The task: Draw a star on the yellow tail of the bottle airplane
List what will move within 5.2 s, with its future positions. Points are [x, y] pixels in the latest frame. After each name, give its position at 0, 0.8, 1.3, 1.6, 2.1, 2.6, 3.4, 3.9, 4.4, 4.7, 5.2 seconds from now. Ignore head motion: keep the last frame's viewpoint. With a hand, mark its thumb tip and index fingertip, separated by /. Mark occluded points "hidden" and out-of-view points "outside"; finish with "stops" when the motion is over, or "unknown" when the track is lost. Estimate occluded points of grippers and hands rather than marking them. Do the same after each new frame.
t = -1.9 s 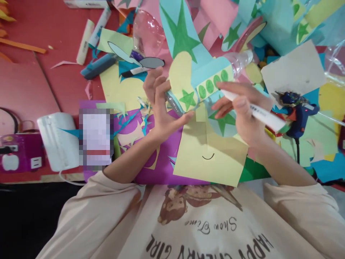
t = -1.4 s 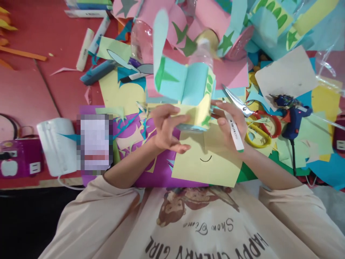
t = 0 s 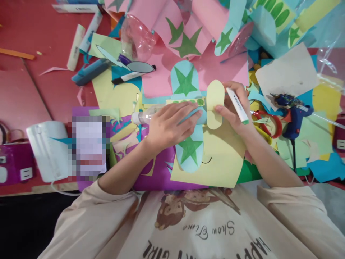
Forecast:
bottle airplane with blue wings and yellow tail: [186, 114] [187, 111] [186, 110] [186, 110] [186, 110] [186, 110] [185, 106] stops
white marker with green tip: [237, 105] [265, 100] [238, 125] [236, 128] [237, 128] [246, 126] [259, 109] [252, 116] [244, 123] [240, 125] [235, 129]
left hand: [191, 122]/[202, 114] [190, 120]/[201, 108] [188, 119]/[199, 109] [187, 120]/[201, 109] [187, 119]/[200, 109] [186, 119]/[199, 109] [189, 118]/[195, 105] stops
right hand: [214, 111]/[222, 89] [264, 89]/[248, 87] [219, 119]/[218, 117] [215, 121]/[215, 120] [218, 120]/[219, 122] [225, 115]/[227, 122] [235, 105]/[234, 100] [226, 109]/[231, 110] [223, 115]/[228, 116] [219, 118]/[224, 119] [214, 122]/[218, 124]

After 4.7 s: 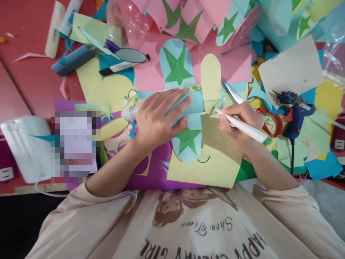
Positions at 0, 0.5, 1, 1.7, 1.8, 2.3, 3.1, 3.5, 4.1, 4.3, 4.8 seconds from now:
white marker with green tip: [241, 125] [236, 129] [272, 131] [246, 113] [246, 114] [245, 123] [250, 122] [248, 112] [252, 119] [252, 120] [262, 120]
left hand: [187, 116]/[195, 99] [187, 116]/[194, 99] [187, 116]/[194, 102] [187, 118]/[193, 107] [187, 118]/[193, 106] [186, 118]/[195, 107] [186, 115]/[195, 105] [186, 116]/[195, 105] [184, 114]/[193, 103] stops
right hand: [219, 116]/[225, 118] [214, 121]/[218, 123] [236, 119]/[231, 119] [219, 105]/[219, 107] [219, 106]/[219, 109] [217, 115]/[218, 116] [221, 113]/[220, 114] [220, 105]/[218, 105] [222, 111]/[222, 114] [221, 111]/[223, 117] [229, 112]/[227, 112]

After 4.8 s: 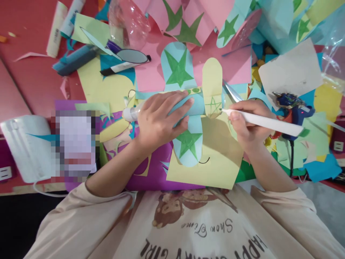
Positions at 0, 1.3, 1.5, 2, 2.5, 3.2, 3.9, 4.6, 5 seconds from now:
white marker with green tip: [263, 122] [248, 125] [259, 124] [252, 118] [250, 120] [252, 118] [251, 117] [241, 125] [240, 125]
left hand: [186, 114]/[193, 104] [186, 115]/[196, 104] [186, 115]/[194, 105] [188, 119]/[193, 113] [187, 118]/[194, 112] [187, 119]/[198, 113] stops
right hand: [230, 113]/[228, 113] [219, 115]/[222, 121] [227, 115]/[229, 123] [221, 113]/[221, 113] [218, 115]/[219, 118] [221, 112]/[219, 116] [220, 112]/[218, 115] [215, 118]/[216, 119] [213, 119]/[216, 120]

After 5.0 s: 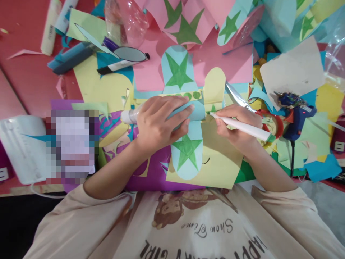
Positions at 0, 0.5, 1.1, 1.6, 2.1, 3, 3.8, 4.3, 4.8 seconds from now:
left hand: [187, 118]/[197, 112] [187, 118]/[196, 112] [188, 117]/[195, 111] [187, 118]/[196, 111] [185, 118]/[195, 110] [188, 117]/[206, 110] [194, 124]/[209, 112] stops
right hand: [214, 119]/[217, 121] [216, 119]/[219, 120] [217, 119]/[219, 121] [215, 120]/[218, 123] [216, 119]/[217, 121] [221, 113]/[220, 110] [221, 116]/[219, 118] [218, 116]/[216, 114] [221, 117]/[219, 118]

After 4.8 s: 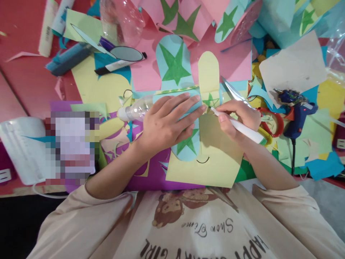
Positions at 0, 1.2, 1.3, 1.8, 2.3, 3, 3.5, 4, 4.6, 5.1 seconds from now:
right hand: [219, 115]/[217, 116] [221, 116]/[219, 122] [219, 117]/[218, 124] [223, 114]/[221, 118] [221, 114]/[223, 117] [219, 114]/[221, 121] [219, 114]/[221, 120] [220, 114]/[221, 119] [218, 114]/[220, 119] [217, 114]/[218, 117]

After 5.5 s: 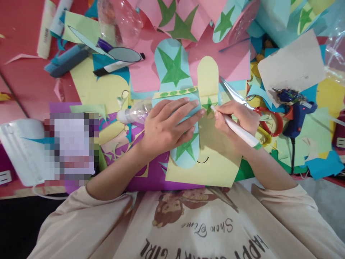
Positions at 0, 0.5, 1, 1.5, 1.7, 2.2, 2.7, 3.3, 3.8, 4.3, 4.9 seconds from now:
white marker with green tip: [237, 128] [252, 125] [235, 131] [234, 129] [243, 128] [245, 126] [247, 126] [252, 124] [248, 125] stops
right hand: [216, 114]/[217, 118] [227, 110]/[227, 116] [213, 118]/[215, 122] [214, 116]/[215, 118] [220, 113]/[220, 115] [220, 114]/[224, 117] [221, 112]/[224, 121] stops

